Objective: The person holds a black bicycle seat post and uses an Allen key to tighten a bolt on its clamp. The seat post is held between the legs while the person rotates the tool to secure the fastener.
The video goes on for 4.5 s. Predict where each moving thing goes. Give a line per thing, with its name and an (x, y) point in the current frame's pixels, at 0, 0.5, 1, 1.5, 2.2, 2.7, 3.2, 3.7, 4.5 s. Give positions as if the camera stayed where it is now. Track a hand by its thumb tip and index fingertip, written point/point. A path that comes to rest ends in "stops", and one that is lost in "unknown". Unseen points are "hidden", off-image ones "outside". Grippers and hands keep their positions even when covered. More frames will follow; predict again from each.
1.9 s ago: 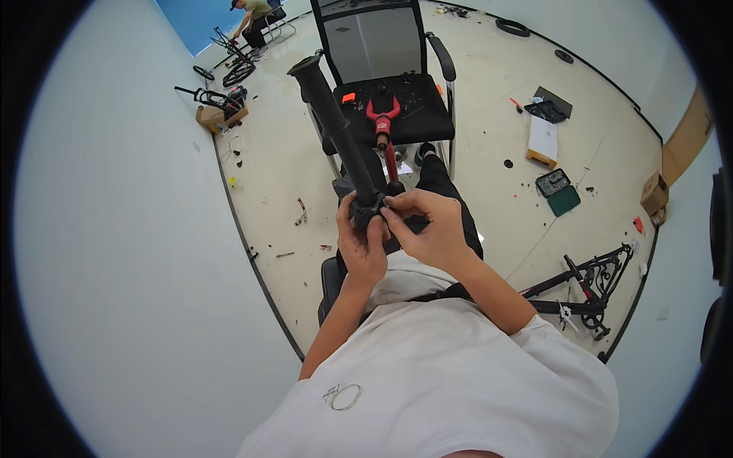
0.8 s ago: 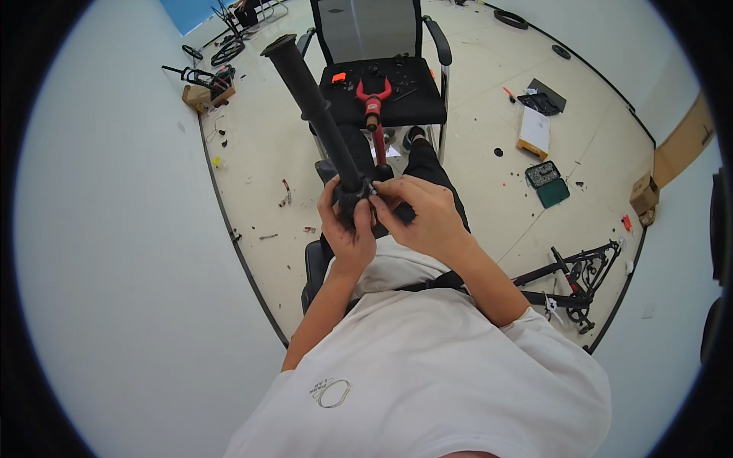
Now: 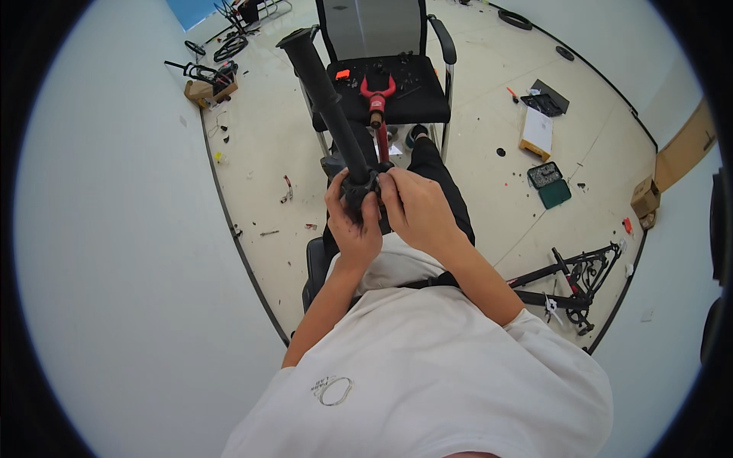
left hand: (369, 194)/(342, 170) (370, 197)/(348, 173) (371, 195)/(350, 171) (370, 197)/(349, 171) (370, 192)/(345, 169) (369, 190)/(345, 166) (366, 187)/(344, 165) (367, 185)/(344, 164) (358, 181)/(338, 162)
right hand: (381, 184)/(391, 190) (385, 188)/(394, 195) (384, 181)/(399, 188) (384, 187)/(394, 190) (385, 191)/(387, 174) (382, 185)/(386, 171) (369, 175)/(385, 174) (374, 176)/(385, 174) (363, 172)/(378, 174)

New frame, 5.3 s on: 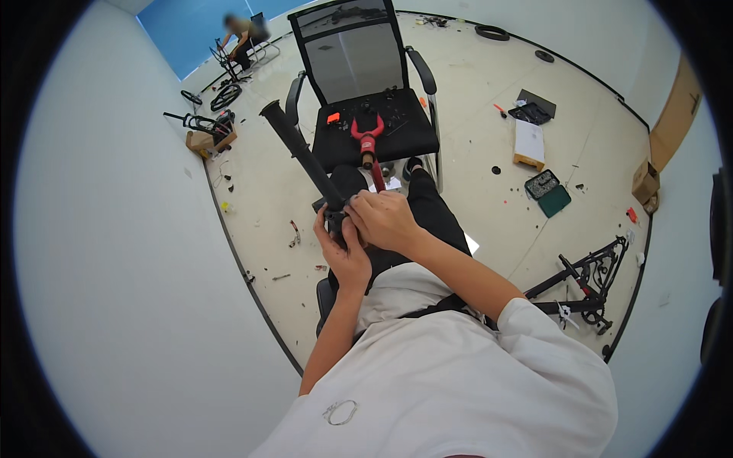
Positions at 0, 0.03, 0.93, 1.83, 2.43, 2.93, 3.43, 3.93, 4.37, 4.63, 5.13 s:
black bicycle seat post with clamp: (308, 164) (307, 165) (318, 159) (330, 151) (325, 154) (326, 151) (323, 155) (326, 152) (336, 156) (332, 162) (342, 159)
left hand: (347, 220)/(330, 206) (346, 220)/(329, 206) (353, 216)/(337, 201) (363, 216)/(346, 201) (356, 214)/(340, 200) (359, 214)/(345, 200) (356, 214)/(340, 198) (359, 213)/(342, 198) (373, 223)/(346, 205) (373, 234)/(347, 214) (376, 231)/(352, 210)
right hand: (348, 212)/(360, 209) (346, 211)/(359, 209) (371, 215)/(359, 202) (381, 215)/(377, 204) (372, 211)/(366, 198) (365, 208)/(375, 202) (362, 209)/(368, 200) (368, 205)/(371, 195) (375, 210)/(383, 212) (375, 219)/(386, 216) (382, 220)/(385, 215)

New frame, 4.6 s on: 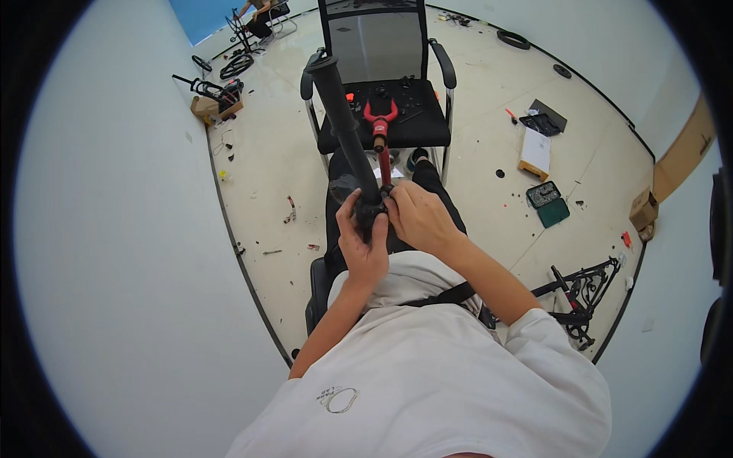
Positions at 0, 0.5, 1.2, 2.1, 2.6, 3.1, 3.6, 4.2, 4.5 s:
left hand: (381, 217)/(357, 194) (385, 215)/(362, 190) (382, 218)/(362, 194) (378, 206)/(356, 187) (380, 210)/(357, 189) (379, 209)/(357, 187) (380, 210)/(359, 187) (366, 218)/(349, 193) (364, 222)/(350, 196)
right hand: (385, 203)/(397, 201) (393, 204)/(396, 200) (394, 200)/(398, 212) (392, 196)/(391, 185) (396, 194)/(402, 196) (394, 199)/(399, 187) (394, 198)/(401, 196) (384, 217)/(391, 204) (387, 220)/(390, 205)

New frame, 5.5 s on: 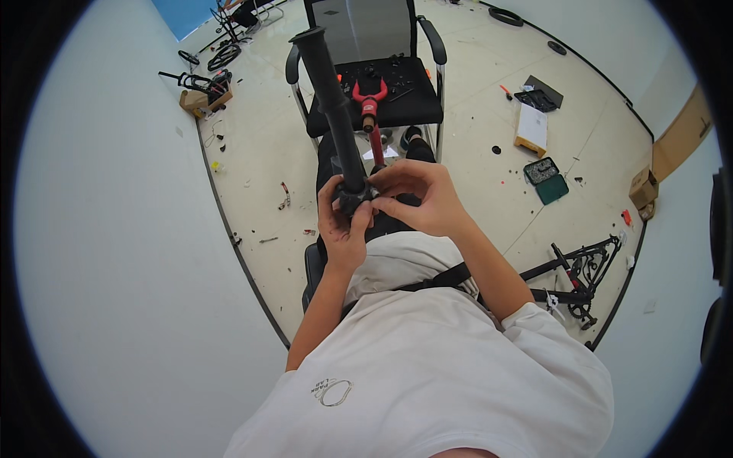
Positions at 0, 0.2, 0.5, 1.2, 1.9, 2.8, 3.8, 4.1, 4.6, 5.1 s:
black bicycle seat post with clamp: (338, 118) (332, 119) (335, 118) (329, 122) stops
right hand: (380, 205)/(374, 182) (381, 205)/(376, 183) (382, 203)/(375, 189) (373, 192)/(378, 197) (379, 192)/(380, 181) (378, 196)/(385, 183) (374, 189)/(381, 184) (375, 187)/(387, 189) (372, 188)/(380, 185) (372, 187)/(378, 180)

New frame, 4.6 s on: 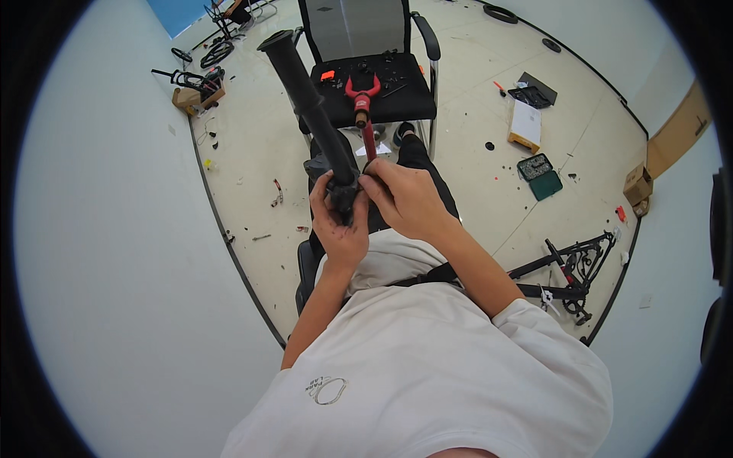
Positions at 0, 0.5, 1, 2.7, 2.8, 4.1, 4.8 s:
black bicycle seat post with clamp: (316, 119) (315, 119) (321, 117) (319, 133) (319, 134) (422, 167) (300, 174)
left hand: (361, 195)/(329, 173) (361, 192)/(329, 171) (363, 193)/(331, 171) (330, 204)/(327, 180) (329, 201)/(326, 179) (391, 197)/(341, 175) (354, 189)/(327, 165)
right hand: (365, 184)/(373, 181) (365, 183)/(371, 176) (369, 185)/(374, 177) (370, 196)/(379, 197) (370, 197)/(380, 196) (401, 170)/(389, 166) (367, 176)/(369, 188)

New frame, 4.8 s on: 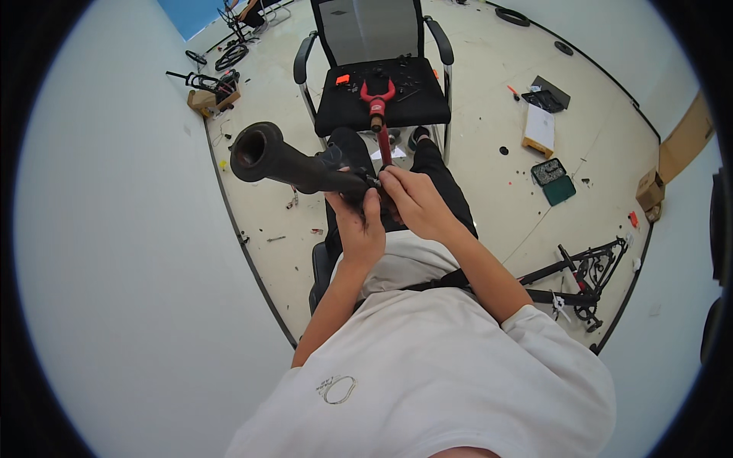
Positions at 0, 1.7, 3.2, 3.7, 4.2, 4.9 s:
black bicycle seat post with clamp: (317, 176) (306, 145) (322, 137) (320, 133) (346, 135) (337, 159)
left hand: (370, 192)/(343, 169) (359, 178)/(353, 155) (367, 177)/(361, 155) (365, 173)/(359, 154) (385, 179)/(378, 158) (371, 181)/(367, 171)
right hand: (383, 179)/(385, 192) (380, 186)/(385, 181) (387, 182)/(389, 181) (387, 179)/(386, 183) (399, 203)/(399, 199) (420, 136)/(422, 137)

